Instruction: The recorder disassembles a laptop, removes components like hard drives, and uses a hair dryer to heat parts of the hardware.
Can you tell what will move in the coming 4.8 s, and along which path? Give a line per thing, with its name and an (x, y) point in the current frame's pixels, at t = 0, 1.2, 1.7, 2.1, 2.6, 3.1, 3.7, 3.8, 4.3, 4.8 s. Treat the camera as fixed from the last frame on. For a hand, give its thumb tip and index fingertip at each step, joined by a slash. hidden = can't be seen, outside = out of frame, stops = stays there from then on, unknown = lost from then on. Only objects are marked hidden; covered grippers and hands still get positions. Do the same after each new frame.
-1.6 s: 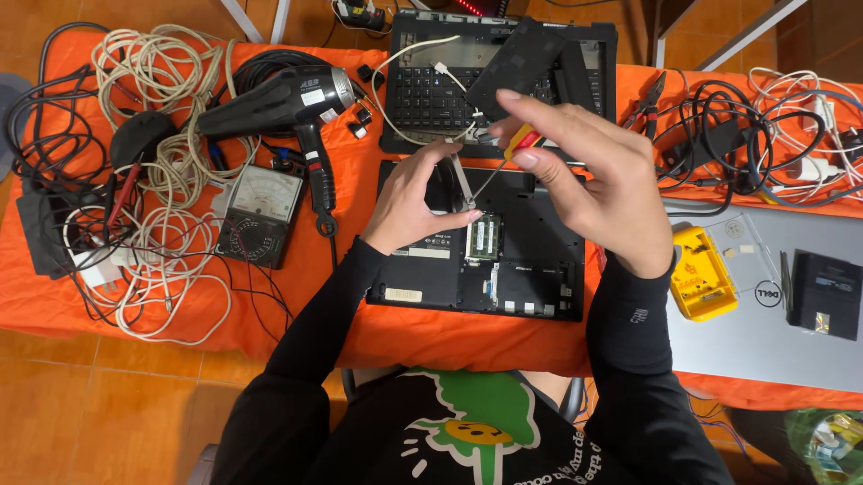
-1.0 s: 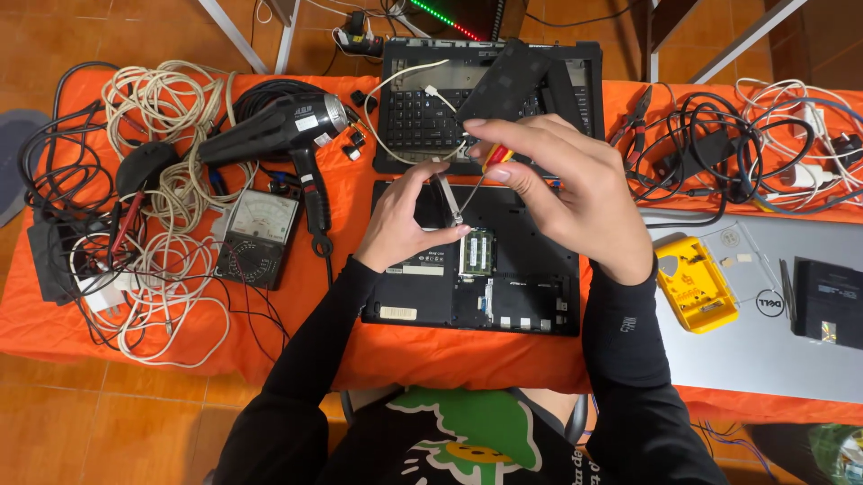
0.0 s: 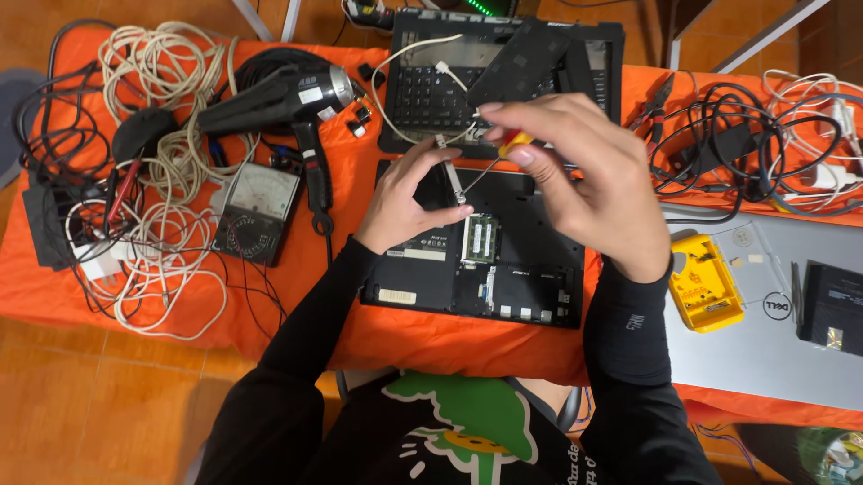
red and yellow screwdriver: (510, 150) (779, 191) outside outside outside (743, 288) (641, 264) (641, 266) (642, 274) (642, 274)
silver SSD drive: (452, 179) (461, 175) (468, 169) (467, 166) (467, 167) (468, 179) (475, 183) (476, 184) (494, 215) (510, 214)
grey metal drive caddy: (446, 179) (456, 176) (463, 169) (462, 165) (462, 167) (461, 181) (467, 185) (468, 187) (485, 218) (500, 213)
left hand: (467, 212)/(454, 154) (475, 201)/(463, 144) (479, 195)/(468, 144) (479, 193)/(468, 142) (480, 191)/(470, 137) (482, 205)/(468, 147) (490, 216)/(478, 154) (492, 215)/(477, 153) (487, 202)/(499, 163) (511, 267)/(515, 179)
right hand: (514, 148)/(496, 117) (775, 190)/(822, 164) outside outside outside (754, 297)/(765, 306) (659, 273)/(663, 258) (638, 255)/(645, 238) (484, 247)/(502, 174) (491, 249)/(517, 183)

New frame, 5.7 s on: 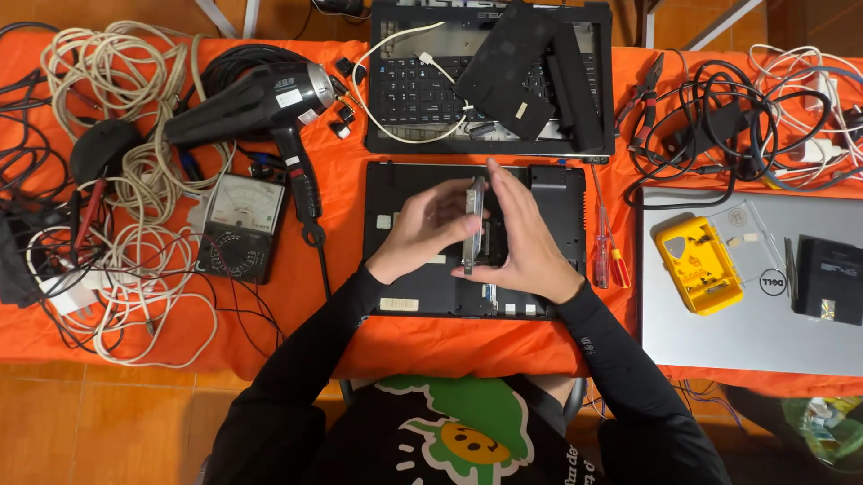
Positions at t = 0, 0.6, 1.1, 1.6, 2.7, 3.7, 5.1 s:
left hand: (475, 224)/(481, 185) (481, 242)/(491, 198) stops
right hand: (457, 275)/(499, 171) (458, 281)/(484, 182) (457, 283)/(485, 188) stops

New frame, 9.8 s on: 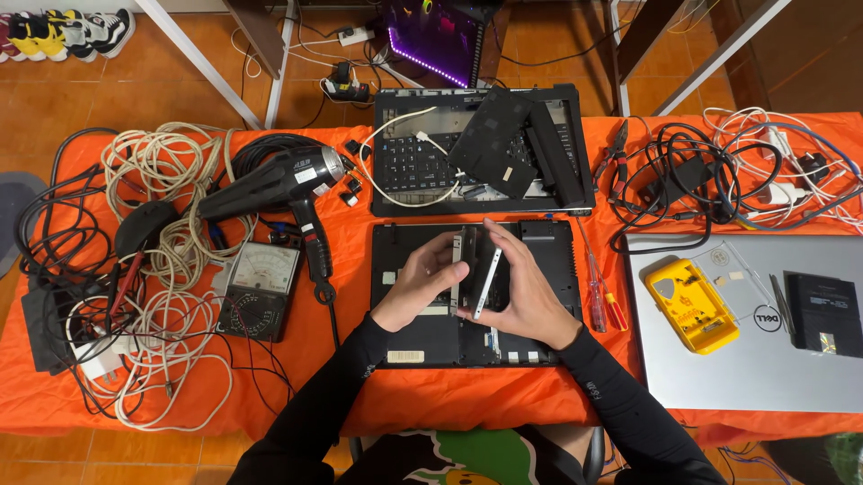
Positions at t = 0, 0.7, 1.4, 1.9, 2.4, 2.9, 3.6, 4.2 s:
silver SSD drive: (485, 280) (488, 271) (493, 269) (489, 262) (482, 256) stops
grey metal drive caddy: (458, 267) (453, 262) (455, 260) (449, 257) stops
left hand: (465, 268)/(474, 238) (455, 254)/(469, 235) (450, 248)/(457, 273) (435, 238)/(469, 238) (427, 236)/(463, 233) (428, 237)/(458, 232) (438, 241)/(466, 238) (438, 240)/(469, 242)
right hand: (462, 316)/(491, 232) (462, 315)/(523, 224) (467, 315)/(528, 225) (466, 308)/(516, 222) (464, 300)/(510, 213) (463, 297)/(511, 211) (461, 303)/(502, 213) (461, 301)/(501, 215)

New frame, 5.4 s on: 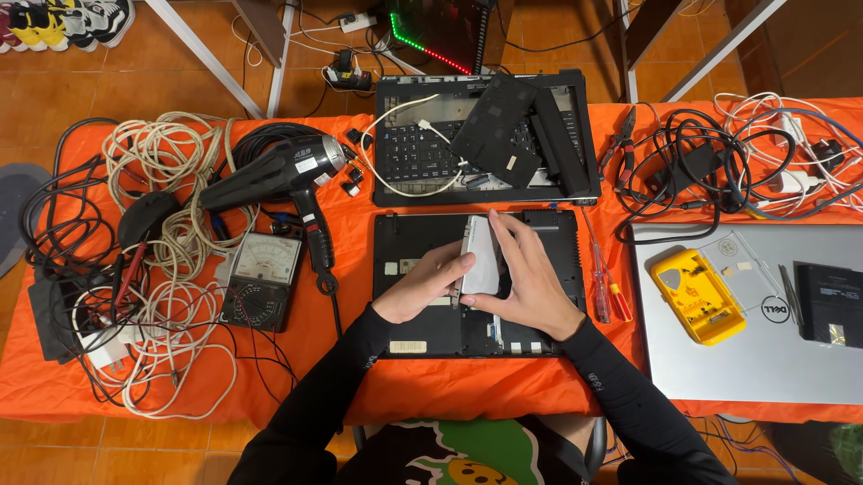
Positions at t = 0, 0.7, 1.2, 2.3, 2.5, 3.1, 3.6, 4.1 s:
silver SSD drive: (480, 257) (479, 270) stops
grey metal drive caddy: (461, 260) (460, 275) stops
left hand: (470, 256)/(487, 253) (471, 280)/(489, 247) stops
right hand: (464, 305)/(494, 213) (466, 313)/(486, 229) stops

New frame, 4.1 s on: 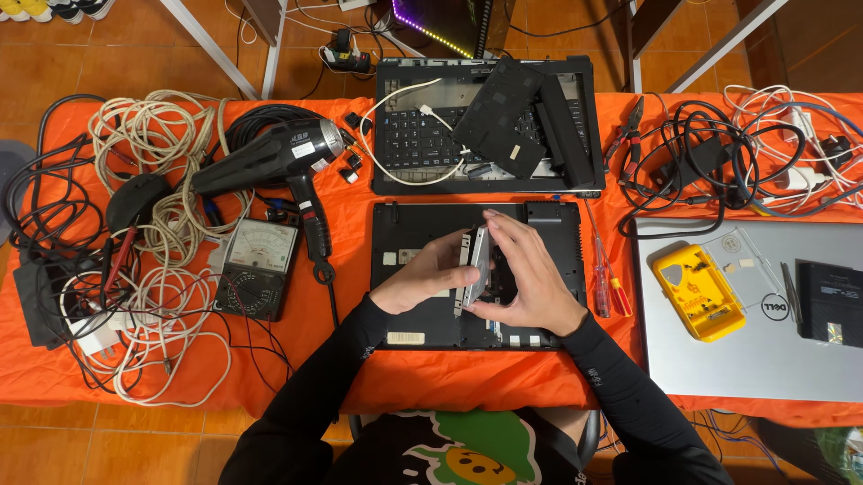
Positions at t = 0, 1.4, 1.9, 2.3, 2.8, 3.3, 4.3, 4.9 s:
silver SSD drive: (479, 264) (500, 235) (483, 233) (474, 237) stops
grey metal drive caddy: (462, 269) (438, 231) (432, 231) (430, 227) (435, 229) stops
left hand: (474, 275)/(489, 240) (415, 208)/(456, 208) (409, 202)/(456, 208) (438, 231)/(453, 219) (449, 233)/(464, 224) stops
right hand: (468, 305)/(491, 222) (484, 283)/(531, 197) (477, 280)/(518, 194) (472, 283)/(509, 193) (467, 286)/(503, 200) stops

